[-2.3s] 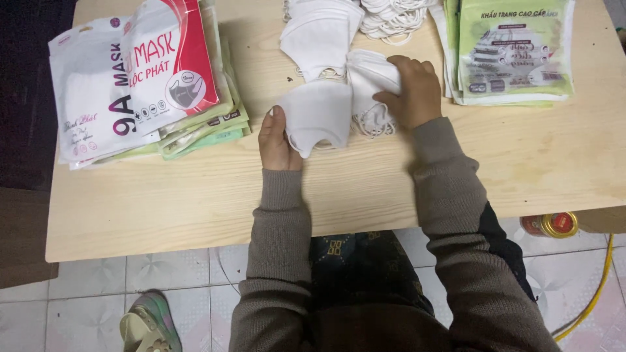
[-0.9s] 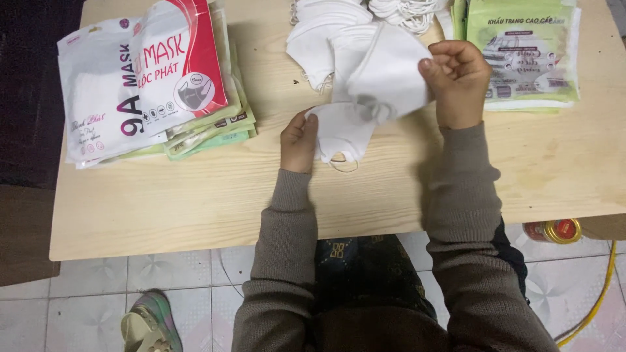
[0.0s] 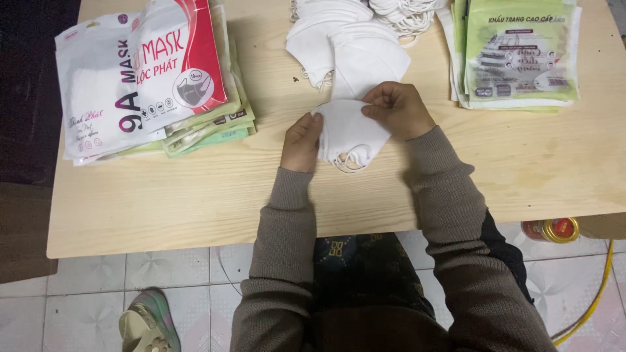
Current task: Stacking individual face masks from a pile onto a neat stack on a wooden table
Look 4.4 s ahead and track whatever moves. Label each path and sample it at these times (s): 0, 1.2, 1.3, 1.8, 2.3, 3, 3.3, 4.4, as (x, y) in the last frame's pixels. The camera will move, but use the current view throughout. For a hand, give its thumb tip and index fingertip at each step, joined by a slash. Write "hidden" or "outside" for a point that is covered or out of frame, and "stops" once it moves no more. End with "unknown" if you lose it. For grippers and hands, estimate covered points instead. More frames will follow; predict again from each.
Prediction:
white face mask: (370, 66) (370, 66) (366, 67) (366, 71) (361, 106) (344, 128) (348, 133) hidden
white face mask: hidden hidden hidden hidden hidden (366, 68) (367, 73) (342, 123)
right hand: (362, 112)/(364, 102) (378, 81)/(383, 75) (376, 83)/(388, 61) (387, 71)/(391, 70) (374, 87)/(377, 82) (388, 74)/(384, 80) (372, 83)/(397, 49) (355, 104)/(357, 101)

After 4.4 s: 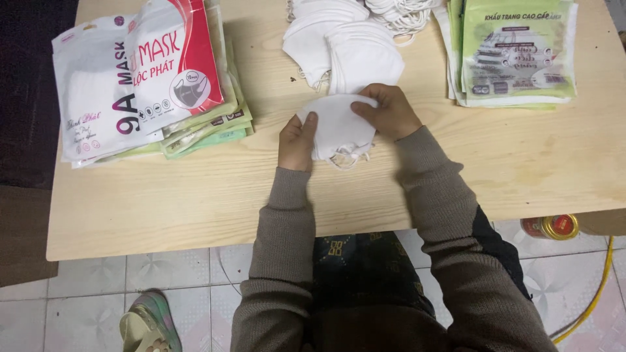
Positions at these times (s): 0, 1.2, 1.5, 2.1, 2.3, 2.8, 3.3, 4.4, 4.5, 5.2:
white face mask: (366, 65) (372, 72) (344, 119) (349, 132) (347, 131) (345, 130) hidden hidden hidden hidden
white face mask: hidden hidden (364, 67) (364, 67) (362, 71) (365, 72) (345, 116) (343, 126) (342, 127) hidden
white face mask: hidden hidden hidden hidden hidden hidden (364, 61) (360, 72) (358, 78) (344, 118)
left hand: (314, 113)/(316, 106) (316, 120)/(319, 109) (306, 112)/(314, 109) (318, 116)/(324, 120) (318, 115)/(323, 119) (314, 115)/(320, 124) (307, 114)/(315, 110) (314, 115)/(315, 132) (314, 116)/(317, 131) (309, 112)/(320, 116)
right hand: (353, 104)/(355, 102) (402, 58)/(408, 57) (362, 96)/(367, 92) (378, 77)/(396, 52) (376, 79)/(390, 62) (391, 65)/(401, 63) (364, 104)/(357, 92) (381, 77)/(391, 63) (389, 65)/(392, 67) (370, 98)/(369, 100)

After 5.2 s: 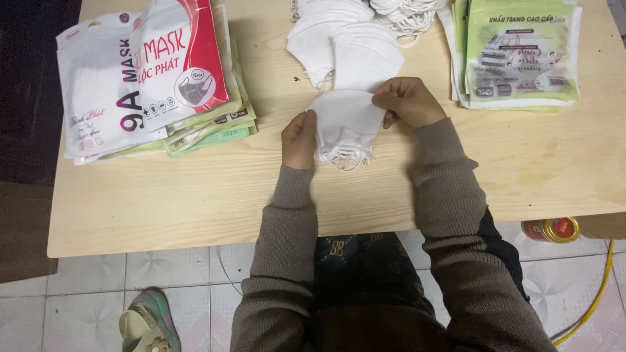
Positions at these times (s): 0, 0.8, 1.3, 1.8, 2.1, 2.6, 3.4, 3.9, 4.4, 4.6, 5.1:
white face mask: (367, 63) (360, 69) (389, 63) (346, 112) (342, 118) (345, 120) hidden hidden hidden hidden hidden
white face mask: hidden hidden hidden (367, 60) (367, 60) (369, 61) (356, 107) (345, 118) (346, 119) (346, 118) hidden
white face mask: hidden hidden hidden hidden hidden hidden (366, 57) (366, 57) (367, 61) (370, 64) (370, 77)
left hand: (312, 111)/(323, 115) (316, 115)/(314, 134) (310, 113)/(318, 120) (304, 114)/(310, 110) (308, 117)/(315, 113) (313, 113)/(304, 137) (310, 116)/(315, 112) (313, 114)/(316, 110) (316, 112)/(321, 109) (315, 112)/(319, 107) (315, 112)/(310, 133)
right hand: (374, 98)/(372, 100) (369, 86)/(385, 65) (417, 50)/(422, 55) (366, 90)/(369, 85) (358, 98)/(361, 93) (374, 83)/(405, 42) (376, 90)/(379, 87) (365, 88)/(367, 89) (374, 79)/(400, 43) (391, 61)/(395, 54) (400, 63)/(404, 63)

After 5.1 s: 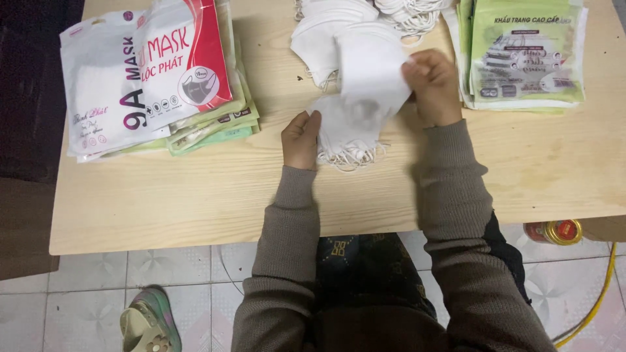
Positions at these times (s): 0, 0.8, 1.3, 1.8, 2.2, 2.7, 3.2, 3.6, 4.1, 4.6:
white face mask: (374, 78) (348, 119) (350, 121) (350, 121) (349, 122) hidden hidden hidden hidden hidden
white face mask: hidden (367, 61) (367, 61) (364, 68) (383, 63) (355, 112) (348, 121) (349, 121) (353, 125) hidden
white face mask: hidden hidden hidden hidden hidden (365, 60) (365, 60) (365, 60) (367, 64) (351, 115)
left hand: (318, 113)/(313, 134) (318, 114)/(322, 113) (321, 115)/(326, 114) (320, 115)/(323, 122) (319, 116)/(310, 136) (314, 118)/(317, 116) (323, 115)/(324, 110) (320, 116)/(321, 117) (326, 123)/(330, 113) (317, 119)/(321, 117)
right hand: (405, 63)/(408, 64) (377, 78)/(383, 79) (382, 76)/(406, 44) (376, 79)/(393, 57) (413, 49)/(419, 48) (383, 104)/(381, 104) (374, 111)/(375, 111) (382, 71)/(397, 52) (398, 57)/(401, 59) (371, 97)/(377, 95)

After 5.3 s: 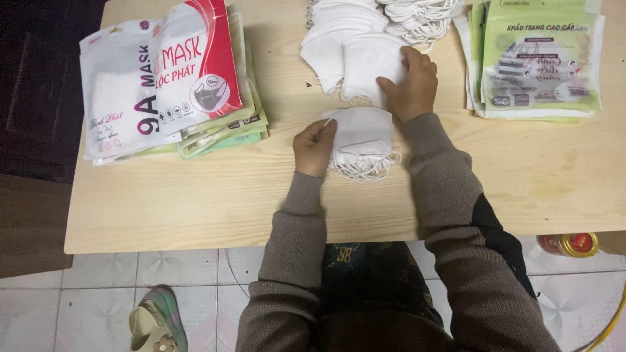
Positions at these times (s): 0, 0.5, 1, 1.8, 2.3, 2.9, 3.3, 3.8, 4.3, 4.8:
white face mask: (374, 68) (395, 63) (364, 120) hidden hidden hidden hidden hidden hidden hidden
white face mask: hidden hidden (376, 61) (381, 111) (357, 123) (362, 126) (361, 127) hidden hidden hidden
white face mask: hidden hidden hidden (376, 59) (376, 59) (373, 63) (400, 54) (374, 118) (367, 118) (360, 130)
left hand: (334, 123)/(336, 118) (324, 121)/(321, 111) (320, 117)/(328, 109) (325, 118)/(332, 110) (324, 118)/(324, 109) (327, 116)/(331, 108) (328, 118)/(332, 108) (318, 121)/(327, 112) (326, 119)/(330, 112) (331, 117)/(332, 110)
right hand: (378, 79)/(403, 50) (421, 50)/(429, 46) (386, 99)/(389, 87) (401, 89)/(405, 80) (386, 87)/(387, 82) (395, 59)/(406, 49) (432, 50)/(440, 42) (390, 102)/(393, 91) (394, 102)/(395, 96) (381, 109)/(381, 99)

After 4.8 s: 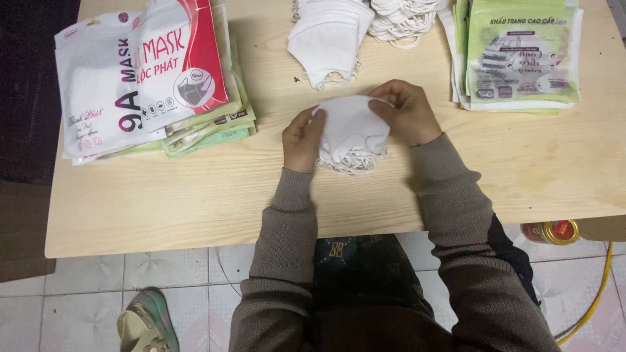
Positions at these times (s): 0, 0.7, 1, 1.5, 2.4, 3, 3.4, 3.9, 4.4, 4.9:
stack of white face masks: (350, 135) (353, 147) (350, 68) (352, 59) stops
white face mask: (350, 125) (318, 108) (327, 117) (343, 123) hidden hidden hidden hidden hidden hidden
white face mask: hidden hidden hidden (355, 66) (346, 124) (346, 125) (346, 126) (346, 127) (333, 133) hidden
white face mask: hidden hidden hidden hidden (357, 66) (357, 66) (355, 70) (359, 72) (368, 97) (348, 108)
left hand: (321, 113)/(322, 105) (278, 107)/(284, 101) (291, 109)/(291, 108) (312, 110)/(319, 106) (313, 110)/(324, 102) (317, 112)/(328, 109) (318, 112)/(329, 112) (317, 113)/(327, 114) (313, 112)/(322, 108) (306, 114)/(313, 110)
right hand: (371, 104)/(371, 94) (352, 136)/(352, 96) (351, 82)/(359, 47) (366, 63)/(376, 36) (354, 110)/(354, 104) (369, 82)/(388, 51) (373, 79)/(386, 64) (384, 72)/(392, 71) (385, 83)/(388, 71) (363, 95)/(369, 86)

